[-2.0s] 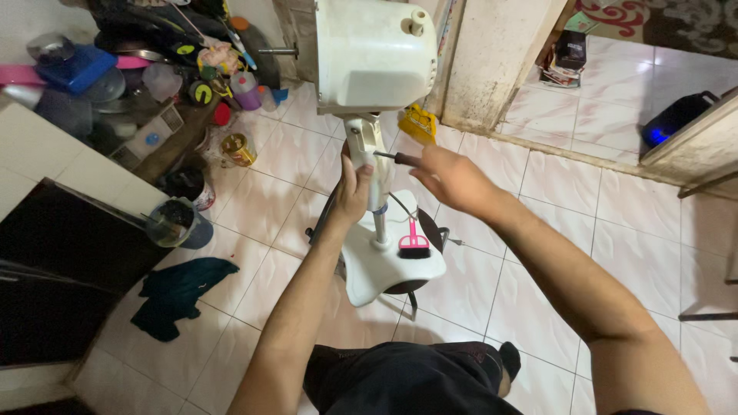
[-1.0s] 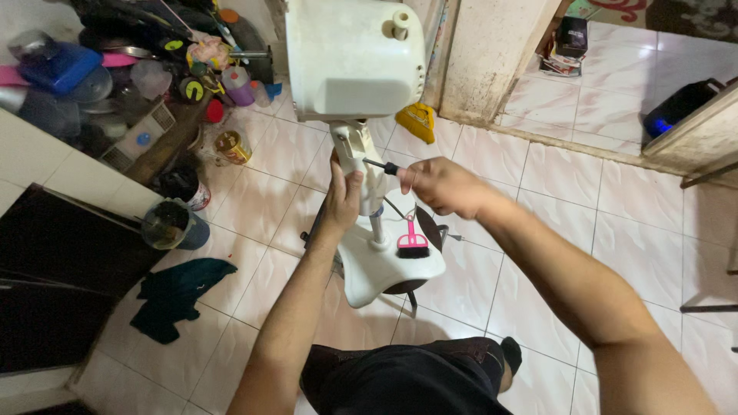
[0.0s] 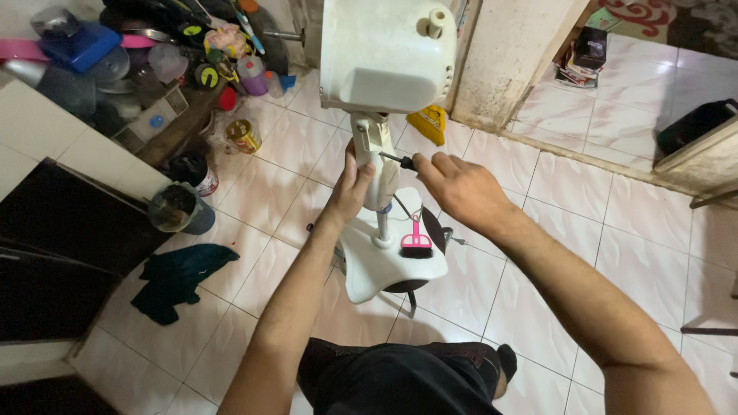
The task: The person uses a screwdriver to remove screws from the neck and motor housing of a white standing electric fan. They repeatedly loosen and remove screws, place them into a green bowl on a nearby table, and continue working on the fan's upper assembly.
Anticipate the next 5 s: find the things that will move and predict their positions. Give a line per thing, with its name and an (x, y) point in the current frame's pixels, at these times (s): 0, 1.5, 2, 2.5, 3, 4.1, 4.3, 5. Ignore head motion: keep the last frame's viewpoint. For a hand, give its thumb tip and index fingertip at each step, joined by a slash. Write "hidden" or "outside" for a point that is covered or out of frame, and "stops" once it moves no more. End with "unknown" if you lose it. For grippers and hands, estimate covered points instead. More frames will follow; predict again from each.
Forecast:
black-handled screwdriver: (407, 163) (401, 152) (399, 155) (401, 154) (439, 202) (533, 221) (640, 266) outside
white standing fan: (374, 150) (373, 145) (375, 147) (376, 147) (387, 143) (418, 168) stops
left hand: (368, 164)/(361, 134) (370, 160)/(360, 132) (372, 163)/(362, 135) (374, 163)/(363, 135) (392, 149)/(364, 123) (441, 235)/(416, 209) (517, 256)/(520, 222) outside
right hand: (410, 177)/(415, 165) (387, 146)/(399, 157) (387, 158)/(393, 159) (392, 155)/(400, 159) (444, 201)/(442, 223) (526, 228)/(520, 213) (632, 274)/(639, 267) outside

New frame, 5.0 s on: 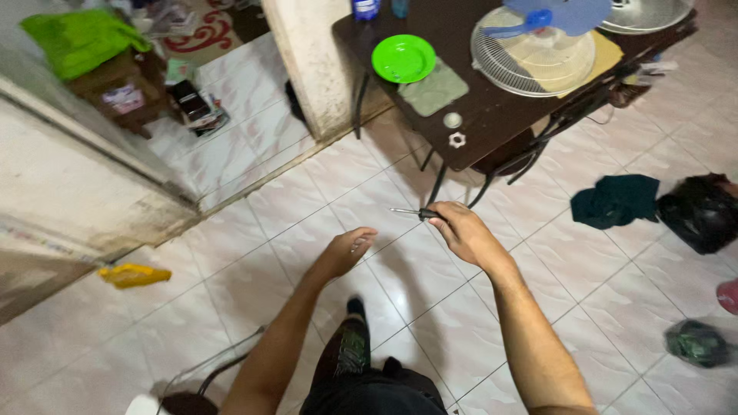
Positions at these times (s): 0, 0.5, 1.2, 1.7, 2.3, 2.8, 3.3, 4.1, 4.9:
black-handled screwdriver: (423, 213) (440, 124) (461, 100) (428, 101) (361, 121) (182, 281) outside outside outside
white standing fan: (144, 406) (144, 406) (144, 406) (144, 406) (144, 406) (144, 406) (144, 406) (144, 406) outside
small metal screw: hidden hidden hidden (399, 87) (287, 97) (131, 301) outside outside hidden
left hand: (370, 244)/(374, 236) (379, 124)/(377, 118) (391, 105)/(393, 105) (406, 89)/(403, 87) (282, 99)/(284, 93) (103, 340)/(101, 326) outside outside outside
right hand: (432, 216)/(432, 207) (442, 126)/(444, 122) (456, 105)/(448, 109) (431, 103)/(435, 98) (361, 126)/(359, 122) (191, 283)/(191, 286) outside outside outside

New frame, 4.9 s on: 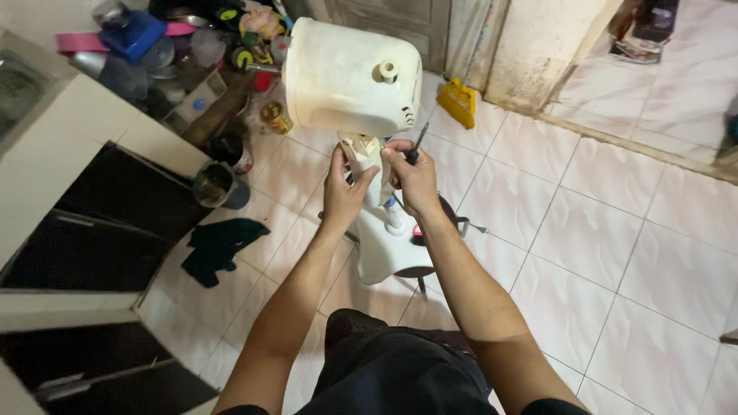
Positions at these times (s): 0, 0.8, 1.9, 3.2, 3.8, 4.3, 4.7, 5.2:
black-handled screwdriver: (414, 151) (411, 152) (455, 181) (483, 183) (520, 196) (503, 204) (446, 226) (458, 176)
white standing fan: (366, 164) (366, 165) (369, 159) (369, 159) (385, 164) (384, 167) (386, 170) (382, 162)
left hand: (376, 169)/(353, 139) (379, 175)/(369, 164) (392, 191)/(392, 186) (379, 153)/(373, 149) (385, 148)/(373, 147) (382, 147)/(353, 141) (376, 161)/(344, 129) (382, 149)/(350, 122)
right hand: (387, 151)/(387, 150) (385, 149)/(384, 147) (439, 177)/(433, 178) (473, 166)/(457, 164) (513, 177)/(495, 179) (489, 205)/(490, 196) (456, 229)/(452, 208) (456, 192)/(458, 180)

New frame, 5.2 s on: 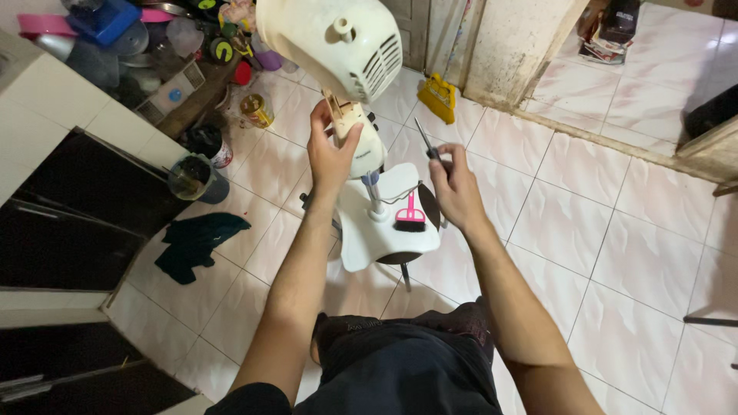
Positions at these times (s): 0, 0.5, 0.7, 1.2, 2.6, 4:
black-handled screwdriver: (432, 151) (392, 139) (390, 139) (397, 126) (401, 135) (408, 148)
left hand: (359, 126)/(328, 99) (364, 122)/(329, 101) (365, 123)/(331, 102) (369, 127)/(335, 105) (373, 142)/(352, 118) (378, 142)/(358, 119)
right hand: (431, 166)/(433, 155) (393, 150)/(397, 139) (391, 148)/(394, 139) (397, 144)/(400, 133) (404, 150)/(396, 133) (419, 138)/(414, 148)

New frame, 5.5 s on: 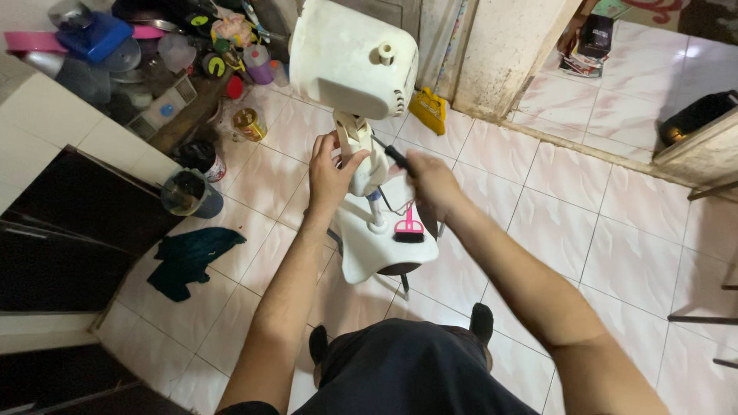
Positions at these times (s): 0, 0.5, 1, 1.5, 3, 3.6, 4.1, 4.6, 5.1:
black-handled screwdriver: (395, 156) (389, 148) (389, 149) (391, 154) (387, 161) (385, 152) (382, 137) stops
white standing fan: (360, 148) (359, 145) (357, 144) (358, 144) (353, 150) (348, 146) (350, 136) (351, 131) (348, 129)
left hand: (366, 154)/(345, 133) (365, 153)/(344, 133) (364, 152)/(344, 131) (366, 153)/(344, 130) (357, 161)/(337, 132) (303, 78)/(295, 55) (305, 111)/(290, 68) (363, 143)/(338, 112) (361, 145)/(336, 113)
right hand: (404, 163)/(404, 151) (402, 155)/(393, 142) (395, 166)/(399, 142) (407, 172)/(374, 150) (394, 157)/(387, 162) (393, 146)/(381, 161) (378, 140)/(391, 145) (383, 142)/(381, 115) (381, 119)/(380, 143)

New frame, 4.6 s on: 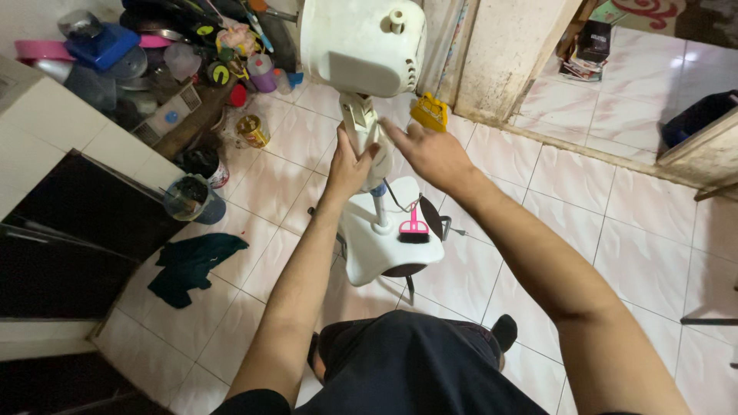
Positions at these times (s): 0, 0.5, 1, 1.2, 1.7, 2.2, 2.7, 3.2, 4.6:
black-handled screwdriver: (398, 134) (395, 138) (389, 132) (396, 137) (392, 134) (400, 135) (402, 139) (393, 134) (396, 158)
right hand: (398, 144)/(396, 117) (394, 122)/(394, 145) (381, 123)/(391, 149) (387, 115)/(387, 142) (400, 152)/(395, 127) (397, 144)/(408, 141) (404, 128)/(396, 157) (388, 127)/(387, 140) (397, 167)/(395, 154)

